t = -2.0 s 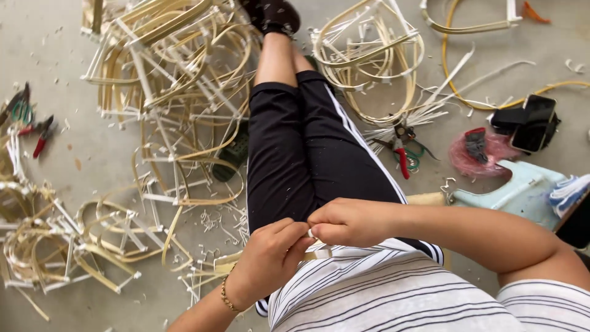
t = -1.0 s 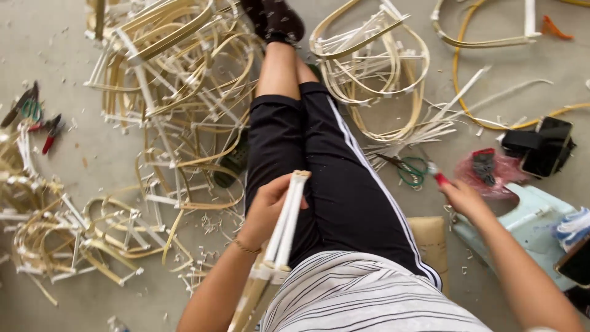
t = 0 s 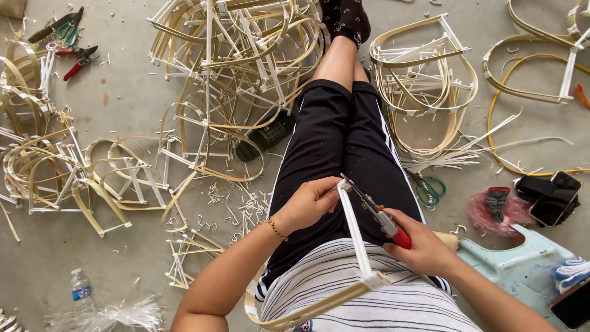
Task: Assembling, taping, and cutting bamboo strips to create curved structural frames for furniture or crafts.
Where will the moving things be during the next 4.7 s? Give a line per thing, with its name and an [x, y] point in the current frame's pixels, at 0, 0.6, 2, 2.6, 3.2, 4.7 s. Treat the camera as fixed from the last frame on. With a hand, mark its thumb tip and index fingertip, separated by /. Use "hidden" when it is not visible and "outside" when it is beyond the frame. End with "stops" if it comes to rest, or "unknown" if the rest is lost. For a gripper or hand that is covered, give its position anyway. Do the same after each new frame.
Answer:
red-handled pruning shears: [383, 219] [408, 159] [393, 213] [389, 225] [384, 214] hidden
U-shaped bamboo frame with white crossbar: [327, 272] [327, 217] [312, 275] [326, 278] [323, 262] hidden
U-shaped bamboo frame with white crossbar: [419, 48] [419, 48] [419, 48] [419, 48] [419, 48] [416, 77]
left hand: [342, 193]/[351, 189] [290, 212]/[308, 199] [342, 195]/[355, 187] [345, 194]/[352, 193] [347, 190]/[355, 192] [334, 161]/[323, 134]
right hand: [385, 251]/[379, 210] [376, 192]/[379, 166] [395, 249]/[387, 208] [389, 258]/[381, 207] [384, 236]/[381, 211] [403, 112]/[405, 101]

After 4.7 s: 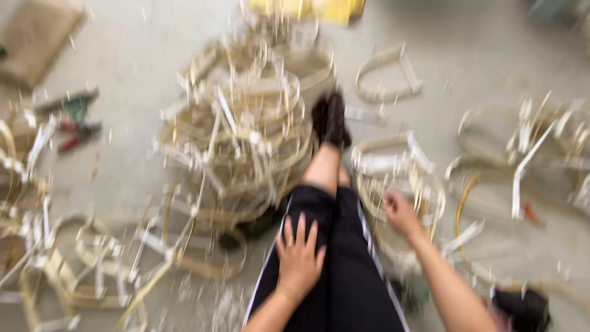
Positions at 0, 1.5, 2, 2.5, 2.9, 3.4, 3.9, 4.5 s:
U-shaped bamboo frame with white crossbar: [395, 175] outside outside outside outside outside outside outside
left hand: [324, 250]/[314, 222] [368, 297]/[369, 293] [355, 309]/[342, 310] [359, 305]/[350, 307] [356, 288]/[350, 294] outside/[346, 308] [303, 246]/[305, 231] [296, 240]/[302, 227]
right hand: [385, 204]/[386, 194] [406, 307]/[404, 291] [377, 308]/[378, 310] [379, 300]/[376, 304] [388, 278]/[384, 273] [404, 257]/[391, 246] [409, 286]/[390, 280] [393, 328]/[384, 306]

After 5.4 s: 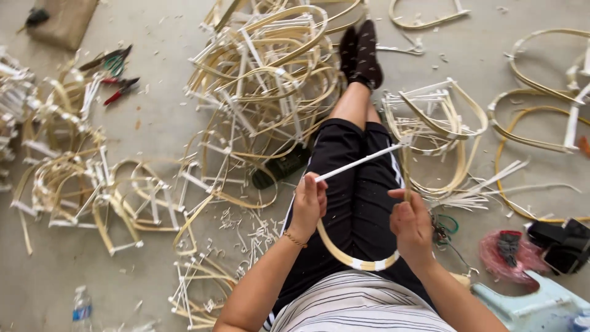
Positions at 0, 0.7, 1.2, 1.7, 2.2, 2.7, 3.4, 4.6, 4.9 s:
U-shaped bamboo frame with white crossbar: [444, 113] [445, 114] [449, 116] [393, 161] [370, 194] [373, 187] [382, 217] [381, 213] [375, 221]
left hand: [305, 177]/[324, 189] [345, 194]/[328, 165] [343, 194]/[328, 168] [340, 181]/[338, 170] [340, 195]/[345, 188] [344, 196]/[348, 189] [333, 192]/[338, 175] [336, 186]/[327, 159] [324, 175]/[318, 155]
right hand: [408, 205]/[396, 196] [426, 138]/[435, 127] [452, 140]/[454, 144] [440, 198]/[431, 206] [414, 239]/[410, 244] [412, 238]/[414, 242] [420, 238]/[422, 226] [425, 204]/[413, 188] [419, 218]/[408, 196]

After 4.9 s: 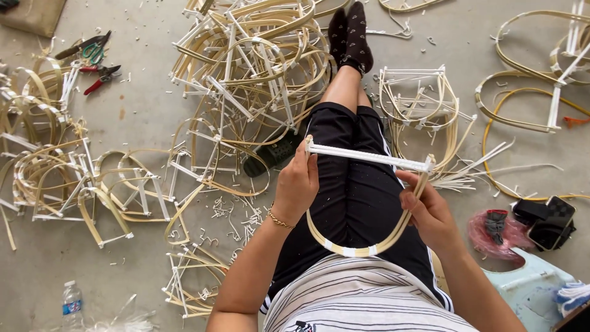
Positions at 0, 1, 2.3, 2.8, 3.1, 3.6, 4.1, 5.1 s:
U-shaped bamboo frame with white crossbar: [364, 198] [264, 84] hidden hidden hidden hidden hidden hidden
U-shaped bamboo frame with white crossbar: [417, 98] [417, 98] [410, 98] [331, 166] [348, 196] [350, 200] [348, 204] [375, 229]
left hand: [314, 155]/[308, 135] [248, 85]/[243, 89] [338, 166]/[323, 143] [285, 137]/[282, 124] [307, 166]/[302, 148] [301, 165]/[299, 146] [299, 162]/[298, 145] [358, 247]/[372, 219]
right hand: [408, 196]/[398, 175] [404, 195]/[407, 173] [407, 149]/[404, 144] [373, 219]/[376, 207] [420, 166]/[398, 158] [413, 174]/[396, 171] [411, 188]/[394, 181] [402, 174]/[390, 177]

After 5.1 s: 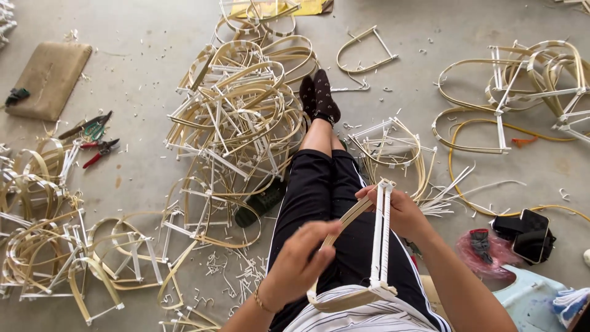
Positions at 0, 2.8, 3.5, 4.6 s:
red-handled pruning shears: [415, 247] [415, 247] [415, 247] [414, 227]
U-shaped bamboo frame with white crossbar: [355, 247] [351, 271] [339, 245] [304, 222]
left hand: [334, 256]/[343, 229] [348, 267]/[339, 264] [303, 204]/[307, 196] [329, 193]/[338, 193]
right hand: [372, 195]/[364, 199] [355, 270]/[366, 278] [417, 248]/[439, 228] [424, 254]/[434, 231]

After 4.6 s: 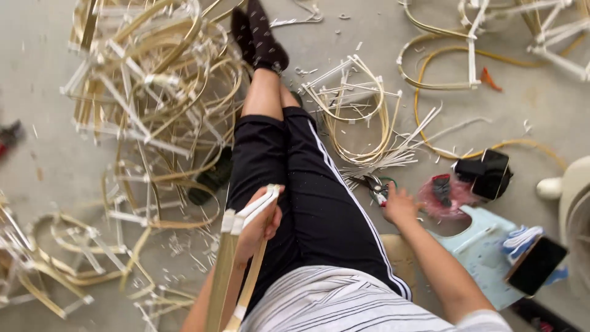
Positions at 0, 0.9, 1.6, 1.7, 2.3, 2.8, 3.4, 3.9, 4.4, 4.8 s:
red-handled pruning shears: [377, 190] [217, 316] [261, 278] [269, 270] [357, 193] [347, 196] hidden hidden hidden hidden
U-shaped bamboo frame with white crossbar: [242, 254] [283, 325] [281, 309] [278, 306] [132, 120] stops
U-shaped bamboo frame with white crossbar: [346, 90] [346, 90] [346, 90] [346, 90] [346, 90] [346, 101] [272, 159] [286, 215] [290, 226] [308, 183]
left hand: [273, 197]/[284, 192] [271, 240]/[281, 234] [275, 234]/[286, 230] [273, 231]/[284, 228] [244, 181]/[216, 163] [277, 195]/[258, 172] [224, 179]/[210, 161] [236, 222]/[218, 203] [222, 233]/[228, 221] [236, 248]/[234, 222]
right hand: [390, 207]/[400, 181] [335, 276]/[310, 235] [325, 259]/[310, 238] [326, 255]/[313, 235] [369, 200]/[376, 178] [344, 136]/[349, 124] [332, 183]/[317, 195] [313, 206]/[309, 188] [316, 234]/[311, 212] [326, 201]/[327, 178]

